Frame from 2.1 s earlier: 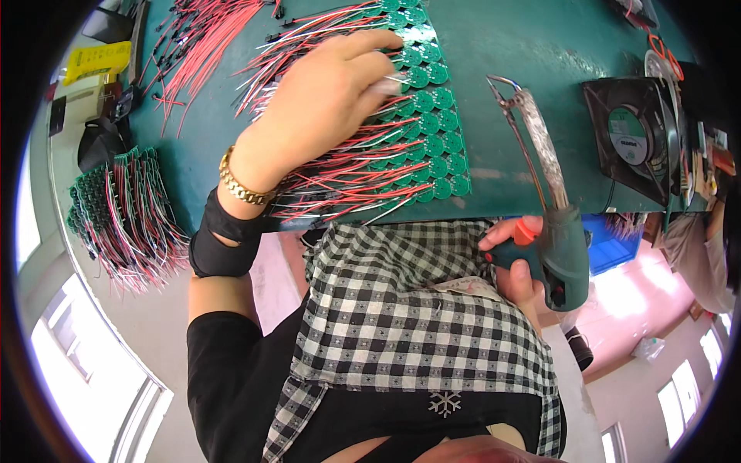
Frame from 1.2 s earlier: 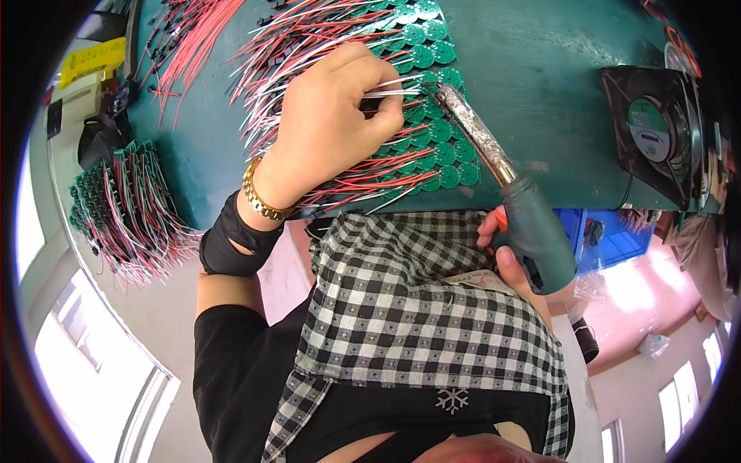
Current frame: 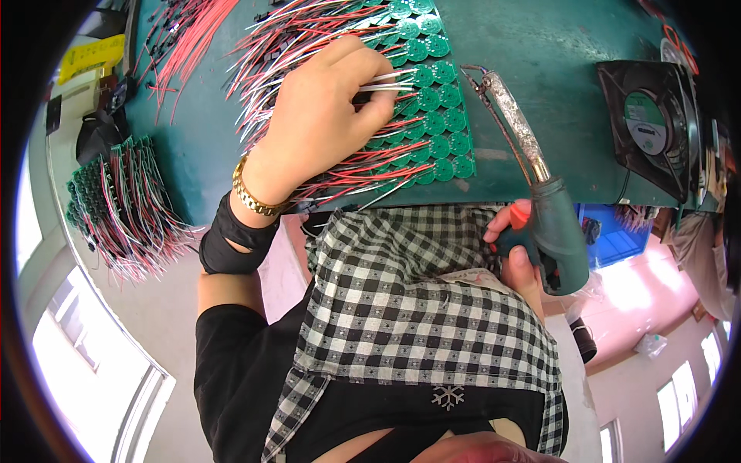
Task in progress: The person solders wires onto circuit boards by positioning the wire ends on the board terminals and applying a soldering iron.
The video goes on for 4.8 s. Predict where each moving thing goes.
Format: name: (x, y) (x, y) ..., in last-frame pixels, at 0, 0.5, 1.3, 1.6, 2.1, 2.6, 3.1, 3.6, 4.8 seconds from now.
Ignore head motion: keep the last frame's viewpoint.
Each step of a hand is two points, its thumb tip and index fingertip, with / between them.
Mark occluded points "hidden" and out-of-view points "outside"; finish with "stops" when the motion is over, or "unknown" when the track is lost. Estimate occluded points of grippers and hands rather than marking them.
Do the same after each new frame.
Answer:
dark green soldering gun: (548, 190) (543, 207) (526, 206) (531, 203) (541, 209) (529, 220) (533, 219) (540, 222) (548, 240)
bunch of white wires: (380, 83) (382, 107) (383, 119) (383, 117) (401, 112) (391, 148) (392, 147) (395, 146) (408, 152)
left hand: (385, 81)/(383, 75) (383, 108)/(384, 95) (382, 116)/(386, 109) (380, 115)/(386, 108) (389, 126)/(399, 106) (387, 137)/(391, 133) (388, 138)/(389, 134) (390, 138)/(389, 137) (393, 147)/(396, 143)
right hand: (514, 255)/(515, 198) (514, 259)/(508, 221) (504, 259)/(500, 216) (509, 261)/(500, 220) (517, 267)/(510, 224) (516, 251)/(509, 226) (513, 253)/(509, 229) (512, 275)/(506, 241) (518, 285)/(511, 250)

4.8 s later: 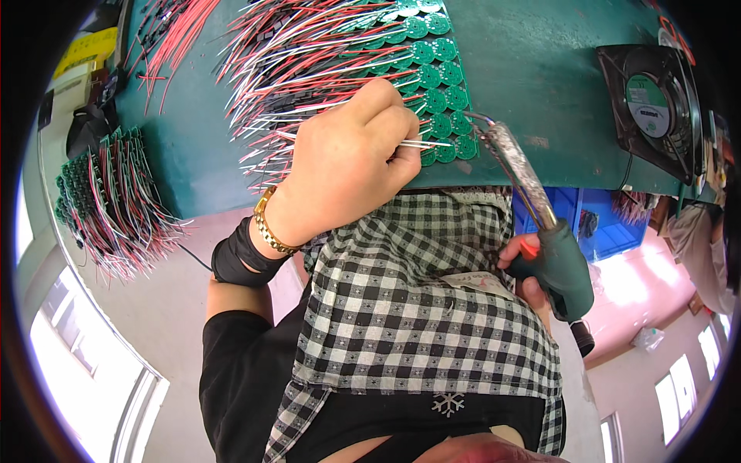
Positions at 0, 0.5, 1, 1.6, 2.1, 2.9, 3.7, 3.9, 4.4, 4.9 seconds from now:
dark green soldering gun: (555, 234) (554, 235) (550, 247) (543, 245) (537, 241) (564, 239) (549, 245) (542, 240) (565, 242) (575, 220)
bunch of white wires: (415, 144) (431, 148) (431, 158) (408, 177) (409, 170) (428, 164) (444, 141) (445, 141) (440, 140) hidden
left hand: (398, 139)/(403, 133) (406, 149)/(419, 128) (415, 168)/(425, 155) (404, 164)/(409, 161) (403, 158)/(406, 155) (424, 165)/(437, 126) (420, 144)/(425, 144) (418, 144)/(426, 145) (411, 142)/(419, 142) (334, 126)/(345, 111)
right hand: (526, 280)/(517, 245) (525, 278)/(517, 252) (534, 247)/(515, 271) (519, 278)/(507, 259) (521, 295)/(510, 258) (529, 287)/(529, 253) (519, 283)/(510, 258) (514, 290)/(508, 257) (523, 276)/(516, 259) (539, 270)/(546, 218)

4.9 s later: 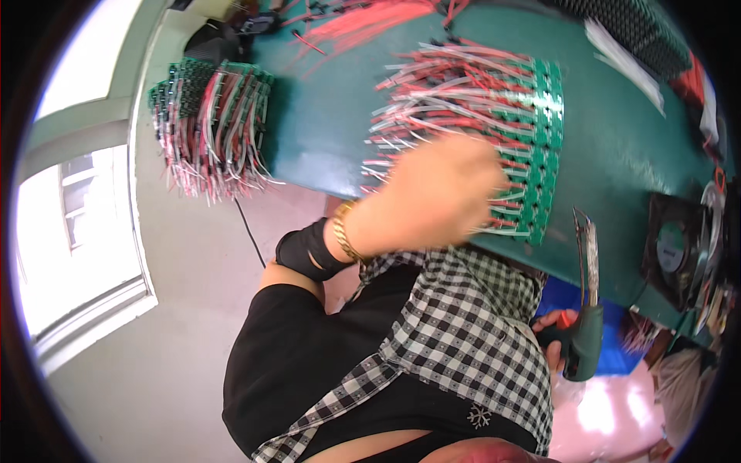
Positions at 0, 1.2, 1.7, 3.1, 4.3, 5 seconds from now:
dark green soldering gun: (592, 313) (663, 227) (666, 225) (623, 208) (629, 205) (616, 206)
red and black connector wire: hidden outside (413, 5) (504, 92) (505, 90) (514, 93)
left hand: (467, 177)/(484, 172) outside (404, 10)/outside (512, 91)/(507, 85) (510, 87)/(503, 82) (514, 92)/(518, 84)
right hand: (554, 342)/(570, 306) (632, 292)/(632, 232) (632, 295)/(630, 234) (593, 261)/(588, 237) (593, 262)/(596, 229) (592, 263)/(589, 230)

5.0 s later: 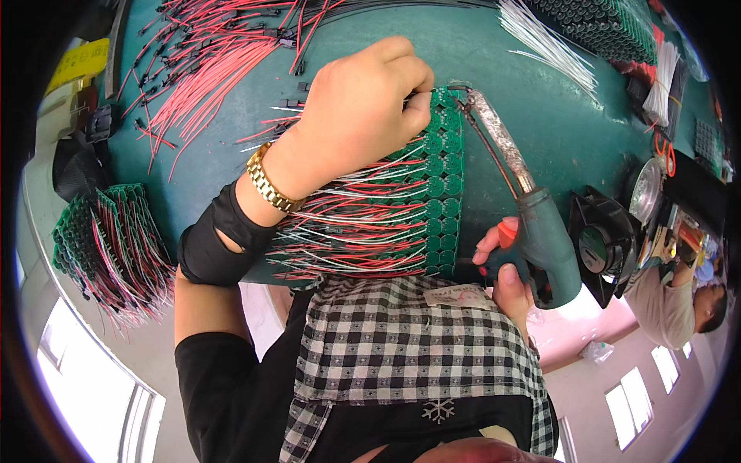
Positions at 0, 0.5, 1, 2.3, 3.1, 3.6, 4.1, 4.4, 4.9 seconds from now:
dark green soldering gun: (534, 200) (525, 195) (526, 194) (567, 229) (535, 223) (517, 216) (524, 220) (533, 224) (525, 221)
red and black connector wire: (415, 94) (417, 91) (419, 91) (383, 94) stops
red and black connector wire: hidden hidden hidden (353, 3) (395, 122) (398, 120) (401, 116) (404, 117) (410, 121)
left hand: (414, 91)/(418, 85) (414, 91)/(416, 84) (414, 90)/(415, 85) (349, 15)/(335, 13) (422, 125)/(418, 125) (422, 123)/(416, 120) (418, 119)/(417, 114) (419, 118)/(419, 114) (428, 123)/(427, 119)
right hand: (506, 270)/(508, 215) (494, 259)/(493, 231) (498, 264)/(502, 213) (522, 292)/(539, 238) (509, 289)/(511, 236) (490, 278)/(489, 254) (490, 279)/(490, 253) (497, 281)/(497, 252) (497, 282)/(497, 246)

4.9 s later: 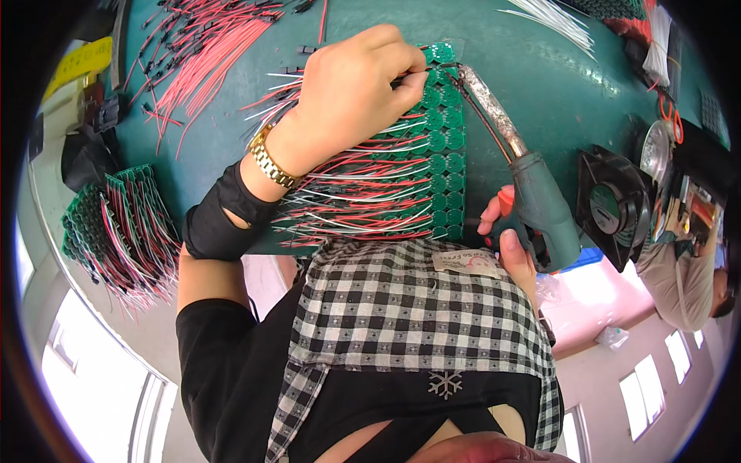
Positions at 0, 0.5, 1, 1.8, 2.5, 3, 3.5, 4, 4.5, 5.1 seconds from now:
dark green soldering gun: (527, 164) (521, 163) (533, 167) (543, 164) (527, 167) (529, 172) (526, 179) (514, 186) (538, 194) (525, 191)
red and black connector wire: (402, 79) (401, 77) (410, 76) (417, 73) (374, 65) stops
red and black connector wire: hidden hidden hidden hidden outside (366, 6) (395, 97) (401, 98) (399, 103) (408, 104)
left hand: (415, 72)/(414, 67) (417, 71)/(415, 71) (415, 68)/(417, 65) (416, 69)/(415, 66) (319, 17)/(329, 9) outside (400, 91)/(401, 90) (401, 91)/(403, 92) (400, 90)/(401, 91) (409, 92)/(411, 92)
right hand: (503, 230)/(501, 194) (499, 232)/(493, 207) (509, 235)/(508, 186) (511, 230)/(515, 180) (503, 235)/(507, 184) (498, 233)/(503, 192) (503, 236)/(504, 190) (493, 237)/(497, 207) (509, 240)/(500, 220) (503, 242)/(496, 223)

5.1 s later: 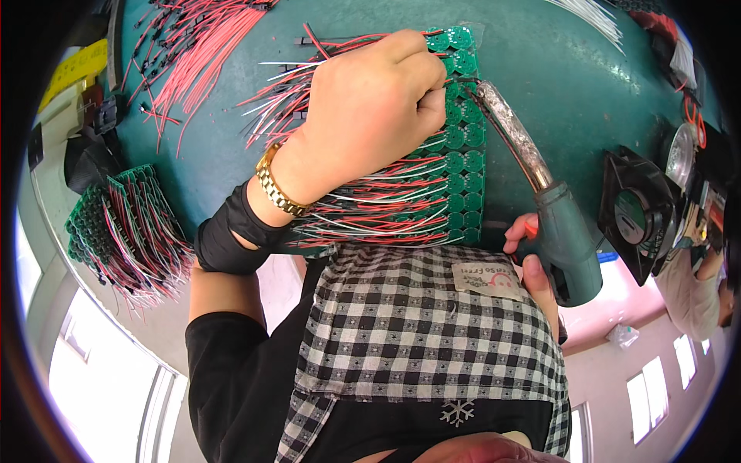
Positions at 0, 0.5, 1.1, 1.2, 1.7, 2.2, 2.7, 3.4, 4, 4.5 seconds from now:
dark green soldering gun: (552, 197) (561, 200) (573, 189) (574, 187) (574, 186) (570, 185) (571, 188) (553, 207) (538, 207) (536, 210)
red and black connector wire: (424, 96) (432, 88) (390, 89) (383, 90) (383, 90) (383, 90) (383, 90) hidden hidden hidden
red and black connector wire: (315, 41) (315, 41) (315, 41) (315, 41) (362, 71) (419, 53) (411, 115) (412, 112) stops
left hand: (425, 82)/(427, 83) (423, 80)/(425, 78) (406, 65)/(394, 52) (333, 32)/(300, 28) (383, 60)/(373, 57) (411, 60)/(398, 45) (382, 92)/(399, 89) (419, 109)/(415, 108) (416, 109)/(412, 109) (414, 104)/(416, 104)
right hand: (527, 253)/(519, 230) (523, 257)/(517, 224) (538, 256)/(543, 200) (539, 253)/(544, 196) (539, 257)/(542, 198) (543, 258)/(543, 197) (540, 254)/(537, 209) (526, 267)/(524, 223) (515, 262)/(515, 230) (507, 259)/(525, 228)

